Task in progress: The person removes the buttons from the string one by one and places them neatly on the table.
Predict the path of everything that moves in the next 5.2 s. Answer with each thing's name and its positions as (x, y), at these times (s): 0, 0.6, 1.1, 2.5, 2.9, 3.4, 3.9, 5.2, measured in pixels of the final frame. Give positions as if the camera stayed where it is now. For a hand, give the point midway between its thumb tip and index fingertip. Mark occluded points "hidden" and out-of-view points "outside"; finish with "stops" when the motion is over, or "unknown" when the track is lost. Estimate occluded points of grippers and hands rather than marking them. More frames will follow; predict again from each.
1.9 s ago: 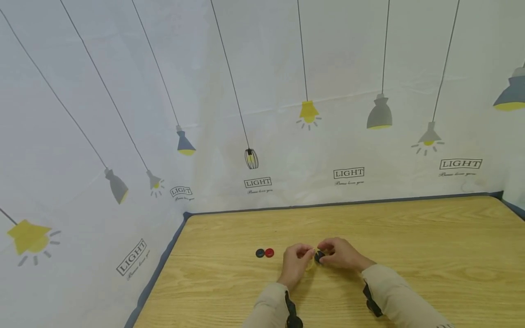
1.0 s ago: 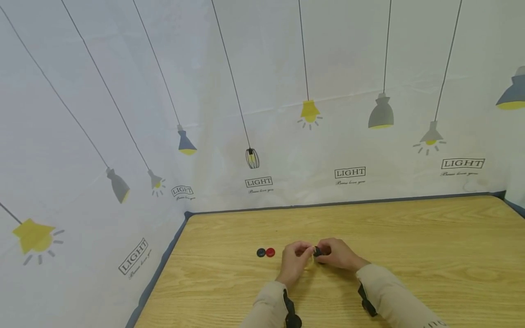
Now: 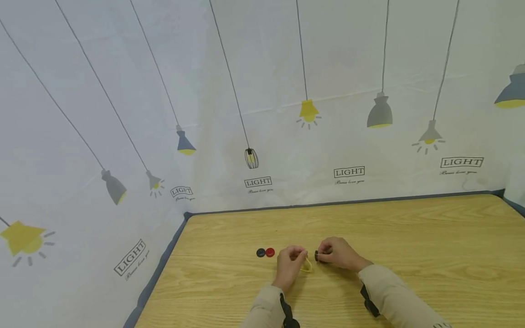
yellow string: (308, 263) (310, 263) (309, 262) (311, 258) (310, 249) (307, 247) (304, 246) (302, 255)
black button: (317, 255) (316, 253) (315, 254) (306, 247) (300, 246) (293, 244) (285, 244) (268, 243)
left hand: (305, 246) (307, 244) (306, 243) (306, 242) (300, 241) (294, 240) (287, 239) (271, 240)
right hand: (316, 251) (315, 247) (314, 249) (315, 244) (317, 246) (320, 246) (325, 246) (329, 247)

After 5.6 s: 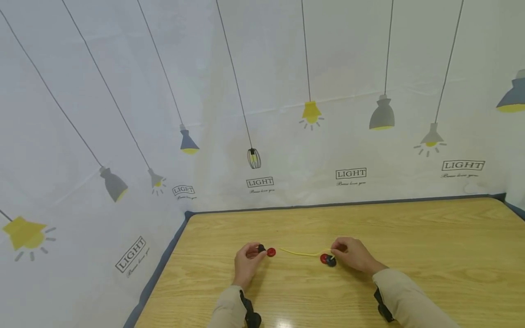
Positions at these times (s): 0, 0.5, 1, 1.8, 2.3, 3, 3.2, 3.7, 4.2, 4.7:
yellow string: (303, 254) (303, 254) (303, 254) (303, 254) (302, 254) (306, 257) (312, 253) (316, 252) (314, 252) (311, 250)
left hand: (264, 244) (258, 246) (255, 247) (254, 248) (258, 241) (296, 243) (308, 245) (314, 249) (311, 243) (305, 242)
right hand: (329, 247) (328, 246) (328, 246) (327, 246) (325, 247) (320, 247) (319, 246) (317, 245) stops

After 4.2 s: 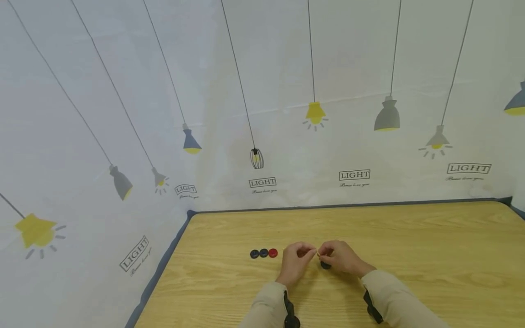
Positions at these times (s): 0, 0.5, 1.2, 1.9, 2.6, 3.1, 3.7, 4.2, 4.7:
yellow string: (317, 253) (313, 252) (316, 254) (316, 253) (315, 253) (307, 262) stops

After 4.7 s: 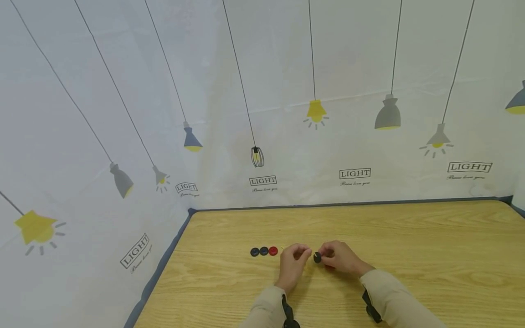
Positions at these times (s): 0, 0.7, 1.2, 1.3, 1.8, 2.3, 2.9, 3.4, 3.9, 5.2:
yellow string: (308, 261) (307, 264) (309, 259) (310, 258) (313, 256) (312, 251) (304, 249) (299, 253) (296, 255) (306, 270)
black button: (317, 258) (317, 256) (315, 253) (314, 252) (313, 252) (299, 247) (279, 245) (265, 250) (253, 256) (245, 253)
left hand: (309, 245) (308, 250) (311, 248) (312, 247) (315, 246) (300, 242) (282, 240) (268, 245) (258, 248) (248, 246)
right hand: (316, 254) (315, 251) (313, 247) (313, 247) (313, 249) (321, 249) stops

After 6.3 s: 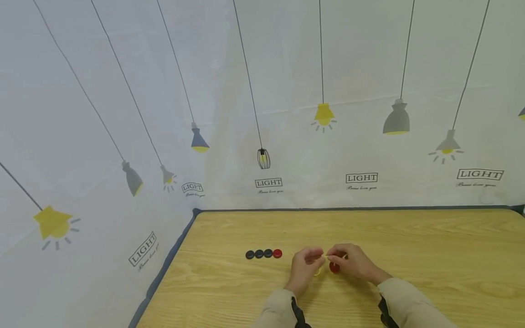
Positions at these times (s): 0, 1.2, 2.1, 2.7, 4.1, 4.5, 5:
yellow string: (323, 262) (321, 265) (325, 270) (323, 270) (323, 272) (322, 273) (326, 257)
red button: (335, 267) (334, 266) (329, 265) (331, 259) (328, 255) (324, 255) (307, 252)
left hand: (321, 249) (321, 250) (327, 252) (327, 246) (329, 251) (325, 250) (309, 248)
right hand: (325, 252) (329, 252) (333, 252) (331, 256) (329, 250) (331, 252) (342, 254)

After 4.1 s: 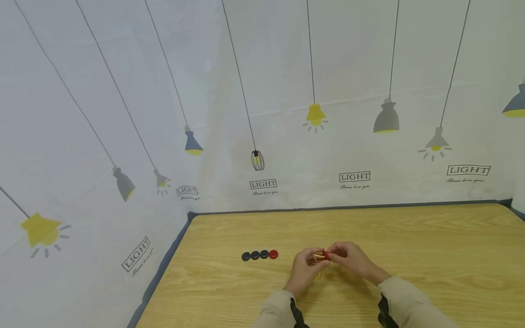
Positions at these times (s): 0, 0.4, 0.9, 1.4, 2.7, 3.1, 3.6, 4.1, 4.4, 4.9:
yellow string: (318, 272) (318, 272) (322, 256) (320, 254) (318, 260) (318, 269) (331, 268) stops
red button: (323, 254) (319, 254) (303, 252) (286, 250) (267, 259) (260, 261) (242, 256) (237, 257) stops
left hand: (324, 250) (320, 249) (304, 247) (288, 245) (269, 254) (263, 256) (246, 251) (240, 251) stops
right hand: (324, 249) (326, 250) (337, 252) (346, 251) (358, 254) (362, 255) (371, 262) stops

